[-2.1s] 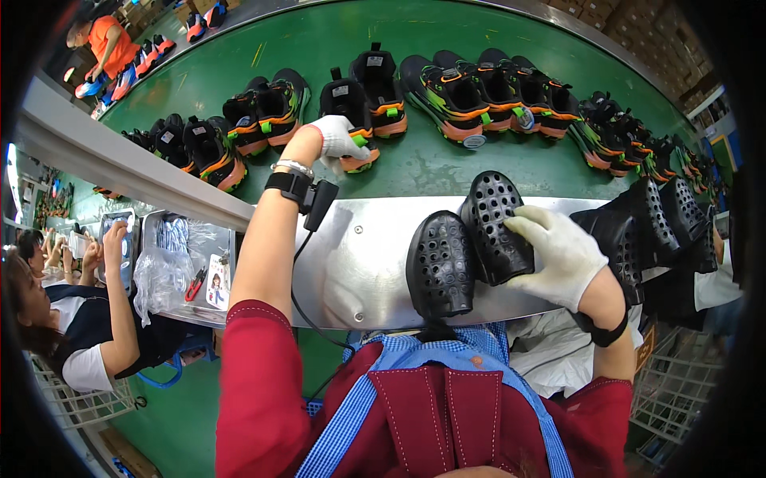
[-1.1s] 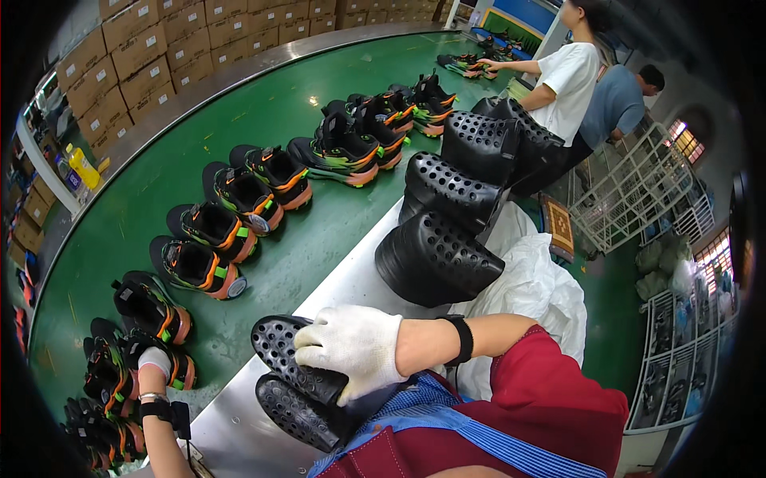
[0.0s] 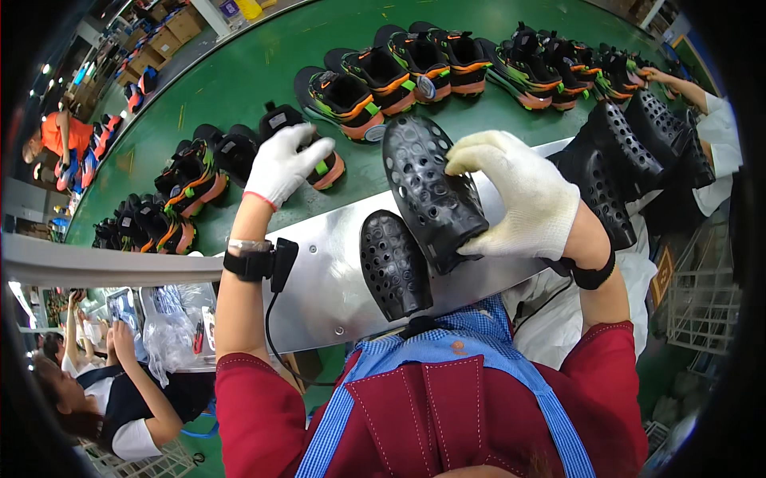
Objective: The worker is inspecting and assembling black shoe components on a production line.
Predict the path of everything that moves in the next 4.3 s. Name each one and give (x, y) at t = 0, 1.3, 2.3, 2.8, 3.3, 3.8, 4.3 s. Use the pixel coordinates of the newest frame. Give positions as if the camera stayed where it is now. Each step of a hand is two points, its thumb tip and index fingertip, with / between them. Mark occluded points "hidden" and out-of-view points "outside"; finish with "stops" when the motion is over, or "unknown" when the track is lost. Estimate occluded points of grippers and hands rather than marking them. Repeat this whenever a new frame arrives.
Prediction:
black perforated shoe insert: (431, 191) (320, 153) (294, 147) hidden hidden hidden hidden
black sneaker with orange and green trim: (305, 146) (271, 148) (285, 163) (285, 165) (285, 163) (279, 167) (266, 156)
left hand: (329, 144)/(314, 137) (317, 178)/(305, 165) (339, 201)/(339, 193) (347, 204)/(348, 193) (351, 205)/(346, 189) (335, 198)/(326, 192) (293, 190)/(274, 169)
right hand: (466, 233)/(462, 171) (331, 148)/(367, 134) (309, 167)/(323, 156) (317, 160)/(317, 159) (309, 158)/(316, 151) (307, 199)/(329, 183) (503, 237)/(500, 197)

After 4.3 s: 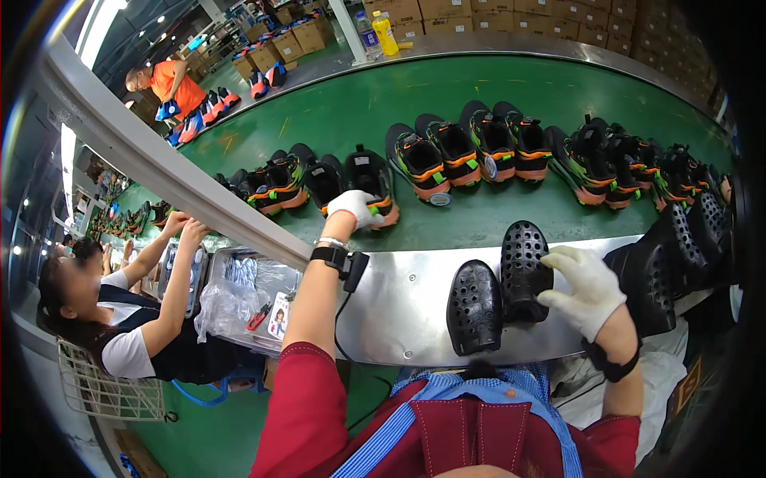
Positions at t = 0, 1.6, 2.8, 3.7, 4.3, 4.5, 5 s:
left hand: (384, 224)/(372, 202) (423, 198)/(410, 192) (453, 194)/(441, 198) (490, 186)/(485, 178) (487, 202)/(473, 200) (485, 204)/(472, 206) (517, 153)/(507, 142)
right hand: (543, 300)/(548, 267) (561, 306)/(572, 279) (569, 306)/(568, 303) (576, 306)/(575, 303) (580, 309)/(579, 304) stops

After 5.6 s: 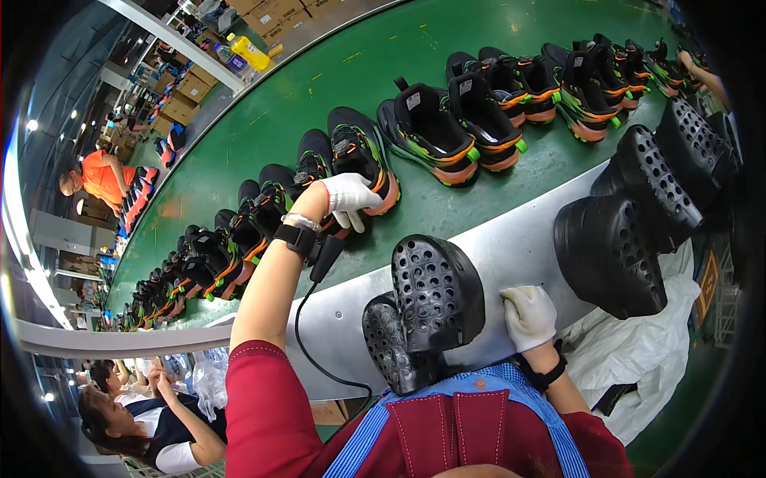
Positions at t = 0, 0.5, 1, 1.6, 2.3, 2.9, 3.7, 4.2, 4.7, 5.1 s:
left hand: (377, 205)/(369, 203) (379, 197)/(370, 201) (359, 284)/(351, 230) (396, 363)/(407, 296) (423, 374)/(441, 339) (429, 359)/(433, 314) (449, 365)/(448, 312) (469, 373)/(469, 329) (476, 360)/(469, 310) (501, 370)/(498, 314)
right hand: (511, 300)/(506, 295) (517, 290)/(514, 286) (416, 290)/(420, 241) (441, 312)/(447, 279) (462, 294)/(463, 272) (481, 286)/(481, 271) (509, 273)/(503, 259) (532, 320)/(538, 296) (526, 406)/(523, 387) (562, 394)/(565, 377)

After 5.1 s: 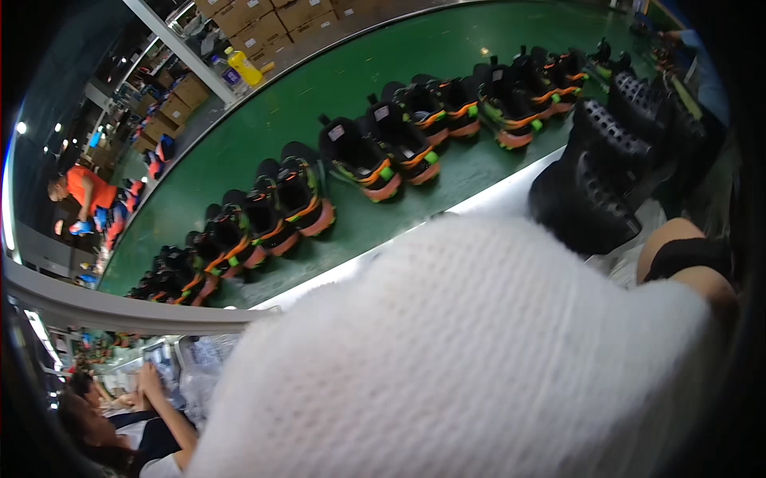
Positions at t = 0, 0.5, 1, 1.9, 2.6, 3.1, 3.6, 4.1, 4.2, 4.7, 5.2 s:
black perforated shoe insert: (413, 280) (413, 280) (413, 280) (413, 280) (413, 280) (424, 289) (426, 205) (407, 153) (397, 157) (347, 158) (383, 132)
left hand: (433, 341)/(423, 289) (436, 334)/(431, 287) (448, 316)/(446, 290) (459, 310)/(454, 286) (463, 314)/(455, 275) (444, 328)/(418, 261) (405, 286)/(399, 217) (356, 143)/(366, 80) (350, 148)/(360, 100) (309, 128)/(319, 124) (375, 157)/(368, 154)
right hand: (431, 326)/(428, 308) (447, 360)/(444, 348) (407, 337)/(392, 324) (465, 267)/(461, 261) (475, 264)/(472, 257) (465, 304)/(460, 266) (427, 233)/(421, 225) (423, 93)/(393, 117) (423, 132)/(405, 129) (378, 185)/(381, 151) (410, 134)/(425, 120)

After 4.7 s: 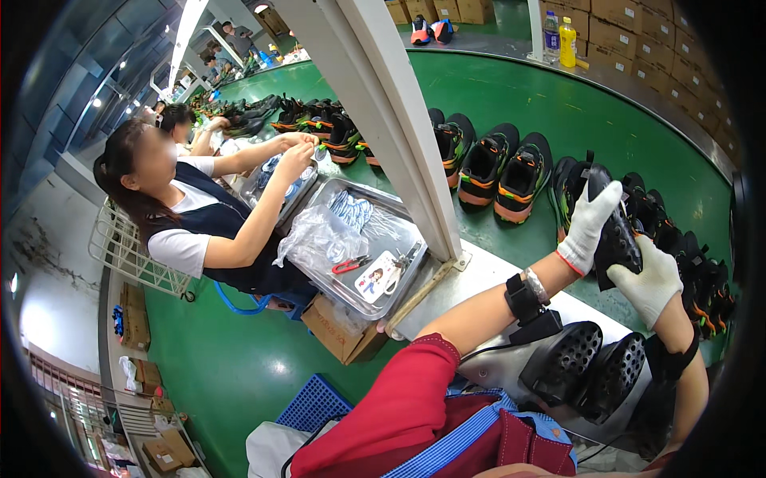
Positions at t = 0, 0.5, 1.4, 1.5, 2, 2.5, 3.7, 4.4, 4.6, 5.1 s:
black perforated shoe insert: (612, 229) (631, 229) hidden hidden hidden hidden hidden hidden hidden hidden
black sneaker with orange and green trim: (570, 197) (570, 197) (564, 207) (565, 207) (566, 206) (564, 208) (551, 211) (549, 183) stops
black sneaker with orange and green trim: (633, 246) (633, 246) (633, 246) (633, 246) (633, 246) (633, 246) (633, 246) (617, 226) (610, 223) (609, 232)
left hand: (617, 188)/(619, 191) (606, 236)/(598, 225) (582, 267)/(573, 256) (581, 267)/(573, 256) (579, 274)/(565, 270) (574, 274)/(564, 270) (557, 262)/(545, 250) (582, 246)/(573, 223) (586, 258)/(577, 242) (584, 272)/(569, 252)
right hand: (617, 271)/(632, 252) (644, 257)/(653, 256) (577, 219)/(583, 224) (572, 225)/(581, 229) (568, 227)/(574, 227) (571, 224)/(574, 221) (597, 438)/(623, 398) (599, 444)/(623, 420) (593, 453)/(616, 430) (609, 459)/(635, 436)

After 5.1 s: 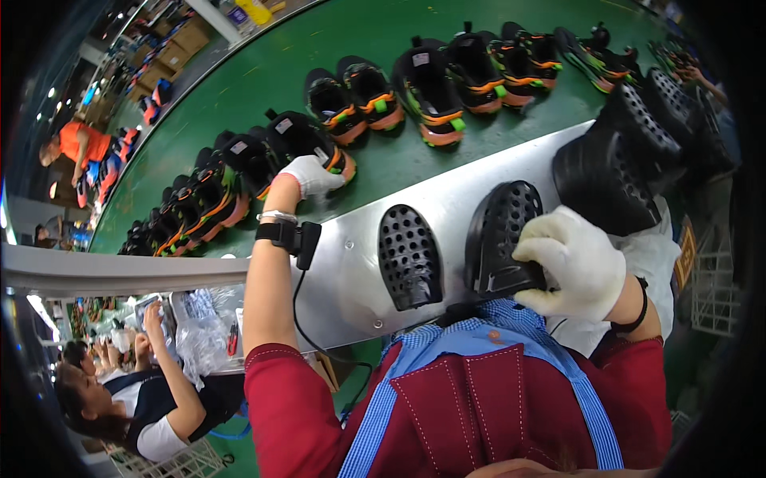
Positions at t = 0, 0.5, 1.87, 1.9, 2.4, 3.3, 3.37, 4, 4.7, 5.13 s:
black perforated shoe insert: (511, 237) (511, 237) (525, 232) (525, 231) (438, 160) (339, 129) (338, 137) hidden hidden hidden
stack of black shoe inserts: (502, 243) (502, 243) (502, 243) (502, 243) (502, 243) (502, 243) (502, 243) (502, 243) (502, 243) (483, 225)
black sneaker with orange and green trim: (306, 147) (311, 145) (291, 145) (291, 145) (291, 145) (280, 145) stops
left hand: (347, 180)/(329, 177) (329, 149)/(328, 146) (338, 141)/(337, 128) (358, 149)/(359, 133) (395, 152)/(455, 121) (327, 168)/(310, 164) (331, 168)/(316, 167) (336, 168)/(322, 171) (342, 176)/(342, 179) (339, 176)/(333, 186)
right hand: (528, 293)/(524, 257) (535, 281)/(531, 248) (543, 288)/(541, 258) (547, 286)/(545, 256) (493, 271)/(445, 232) (325, 129)/(361, 117) (323, 134)/(356, 119) (292, 153)/(303, 147) (293, 147)/(295, 143) (285, 148)/(286, 145)

